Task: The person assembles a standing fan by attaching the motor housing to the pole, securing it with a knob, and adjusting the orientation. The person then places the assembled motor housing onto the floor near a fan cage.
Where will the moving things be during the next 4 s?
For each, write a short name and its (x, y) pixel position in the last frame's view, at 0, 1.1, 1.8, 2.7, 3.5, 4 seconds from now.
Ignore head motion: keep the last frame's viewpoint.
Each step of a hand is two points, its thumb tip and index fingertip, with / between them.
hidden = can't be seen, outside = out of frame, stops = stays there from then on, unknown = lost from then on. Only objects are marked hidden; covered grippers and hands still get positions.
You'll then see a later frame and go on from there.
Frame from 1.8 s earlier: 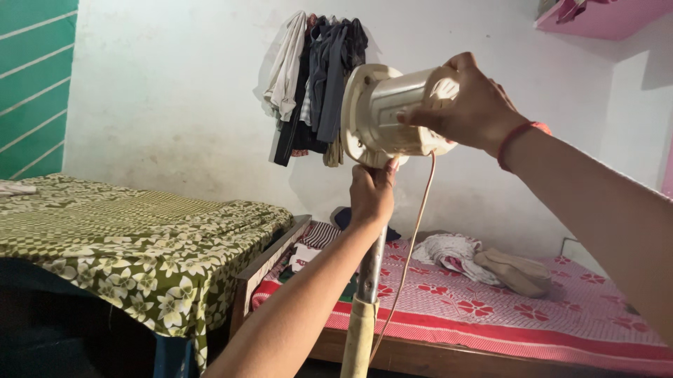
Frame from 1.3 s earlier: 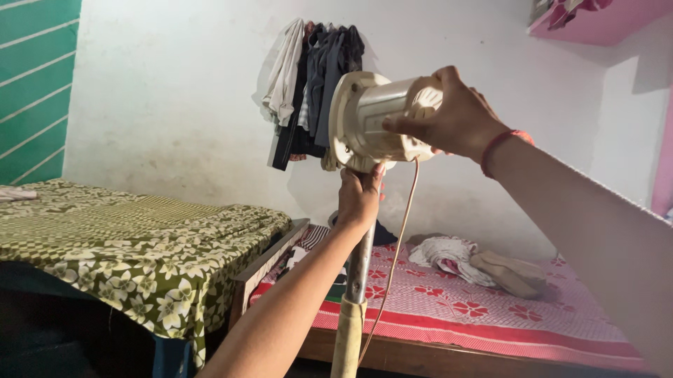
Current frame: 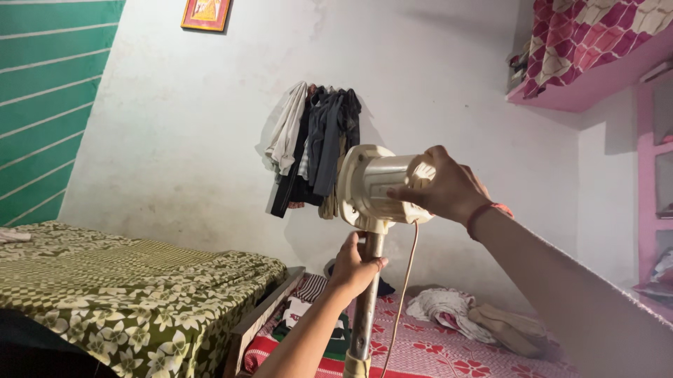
cream fan motor housing with metal stem and cord: (385, 188) (387, 191) (384, 179) (381, 190) (379, 191) (368, 210)
cream fan stand pole: (356, 369) (357, 371) outside outside outside outside
left hand: (384, 261)/(369, 241) (386, 271)/(375, 258) (386, 277)/(375, 292) (371, 274)/(356, 282) (381, 285)/(369, 295) (376, 298)/(358, 317)
right hand: (390, 197)/(429, 156) (392, 200)/(430, 159) (389, 315)/(390, 320) outside outside outside

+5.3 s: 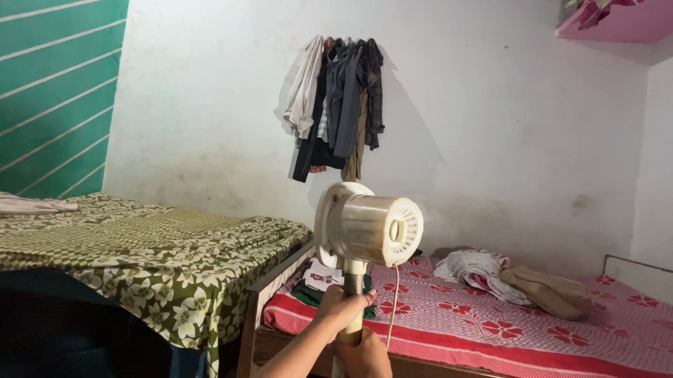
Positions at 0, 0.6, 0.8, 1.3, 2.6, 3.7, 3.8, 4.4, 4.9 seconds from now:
cream fan motor housing with metal stem and cord: (368, 228) (372, 228) (369, 209) (368, 203) (370, 203) stops
cream fan stand pole: (344, 359) (346, 359) (348, 348) (346, 354) (347, 363) (347, 374) (350, 374) outside outside
cream locking knob: hidden hidden hidden (395, 335) (378, 313) (377, 319) (378, 319) (377, 318) (373, 334)
left hand: (374, 294)/(367, 307) (376, 293)/(362, 306) (372, 271)/(365, 288) (373, 260)/(367, 282) (374, 262)/(365, 284) (375, 264)/(364, 284) (376, 264)/(367, 283) stops
right hand: (334, 344)/(346, 339) (333, 344)/(349, 343) (330, 353)/(346, 346) (391, 320)/(392, 309) (376, 324)/(379, 302) (372, 319)/(376, 302) (381, 317)/(371, 317) (371, 312)/(369, 325) (367, 333)/(362, 312)

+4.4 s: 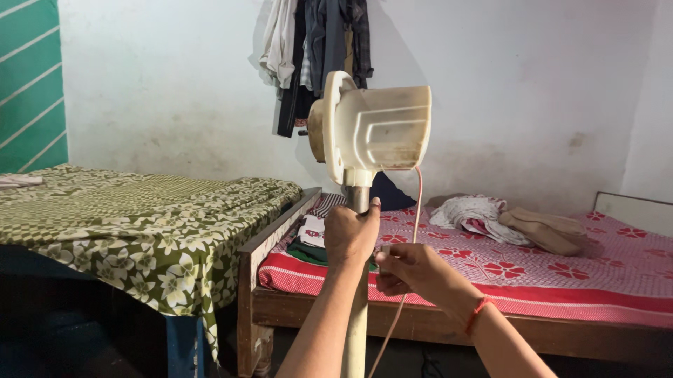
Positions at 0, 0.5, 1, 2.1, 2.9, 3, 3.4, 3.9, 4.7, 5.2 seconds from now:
cream fan stand pole: (355, 325) (352, 341) (353, 342) (355, 319) stops
cream locking knob: (383, 259) (380, 276) (378, 270) (381, 259) stops
right hand: (376, 253)/(374, 268) (374, 274)/(366, 254) (381, 267)/(373, 256) (388, 266)/(382, 248) (385, 238)/(388, 275) (387, 234)/(389, 277) (388, 265)/(380, 259) (394, 231)/(397, 280) (394, 236)/(393, 286) (388, 245)/(387, 279)

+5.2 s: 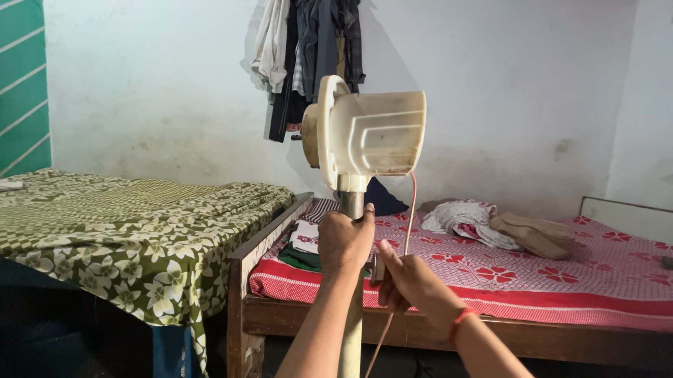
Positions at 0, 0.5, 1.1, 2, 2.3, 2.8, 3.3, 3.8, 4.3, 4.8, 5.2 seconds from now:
cream fan stand pole: (351, 329) (351, 333) (350, 329) (348, 333) (346, 344) (349, 355) (349, 355) (344, 353) (349, 357) (343, 360) (344, 349)
cream locking knob: (377, 267) (377, 267) (377, 264) (373, 264) (373, 257) (374, 245) (375, 234) (373, 233) (371, 243) (370, 253) (369, 259)
left hand: (371, 207)/(361, 231) (373, 207)/(360, 229) (372, 204)/(358, 227) (366, 213)/(357, 231) (360, 215)/(354, 226) (363, 215)/(353, 221) (361, 215)/(351, 220) (361, 215)/(350, 221) (363, 218)/(351, 225) (362, 215)/(352, 220) (363, 215)/(354, 219)
right hand: (381, 251)/(380, 286) (379, 256)/(375, 282) (374, 281)/(366, 245) (375, 250)/(368, 258) (380, 238)/(372, 263) (379, 243)/(374, 247) (378, 239)/(366, 248) (373, 237)/(368, 242) (372, 242)/(363, 234) (364, 224)/(362, 246) (358, 229)/(360, 255)

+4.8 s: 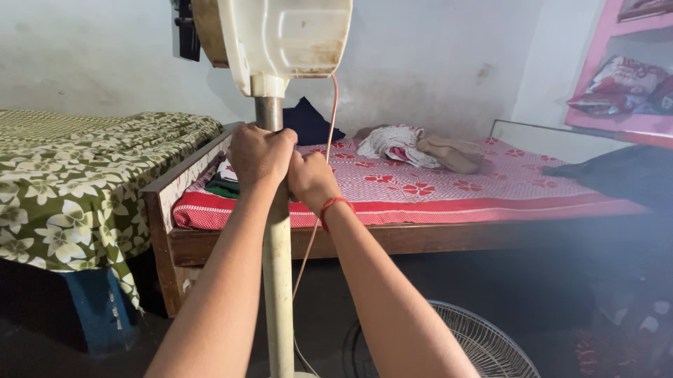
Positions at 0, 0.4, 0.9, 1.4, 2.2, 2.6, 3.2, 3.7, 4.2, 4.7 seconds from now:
cream fan stand pole: (278, 281) (278, 271) (280, 267) (279, 273) (280, 263) (283, 265) (280, 273) stops
right hand: (292, 147)/(293, 172) (287, 154)/(290, 180) (294, 158)/(289, 162) (297, 149)/(296, 183) (294, 158)/(297, 163) (298, 156)/(291, 153) (297, 148)/(294, 163) (291, 152)/(288, 177) (293, 159)/(292, 155) (296, 161)/(294, 165)

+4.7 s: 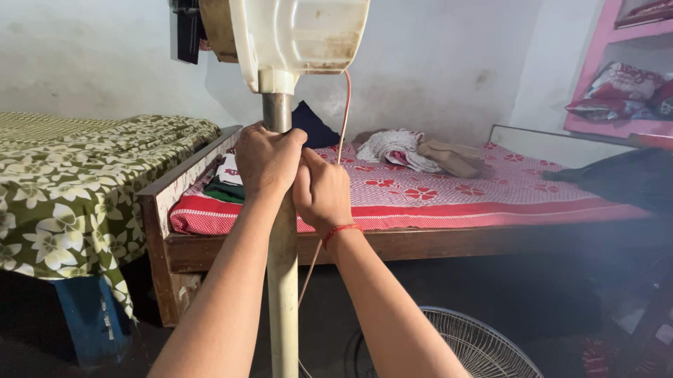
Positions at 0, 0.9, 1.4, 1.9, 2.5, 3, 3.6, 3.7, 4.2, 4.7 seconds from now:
cream fan motor housing with metal stem and cord: (290, 22) (289, 22) (287, 19) (287, 19) (287, 18) (286, 21) (280, 29) (277, 28) (280, 25) (274, 29)
left hand: (298, 132)/(284, 145) (302, 131)/(288, 143) (300, 131)/(283, 139) (299, 129)/(285, 143) (300, 131)/(285, 144) (299, 130)/(283, 141) (289, 138)/(271, 143) (287, 140)/(278, 146) (287, 146)/(280, 148) (294, 110)/(261, 120)
right hand: (302, 163)/(299, 167) (295, 154)/(292, 178) (299, 149)/(301, 158) (302, 160)/(298, 165) (303, 159)/(295, 163) (300, 155)/(295, 165) (300, 161)/(318, 148) (306, 99)/(329, 78) (209, 32)/outside (214, 43)/outside

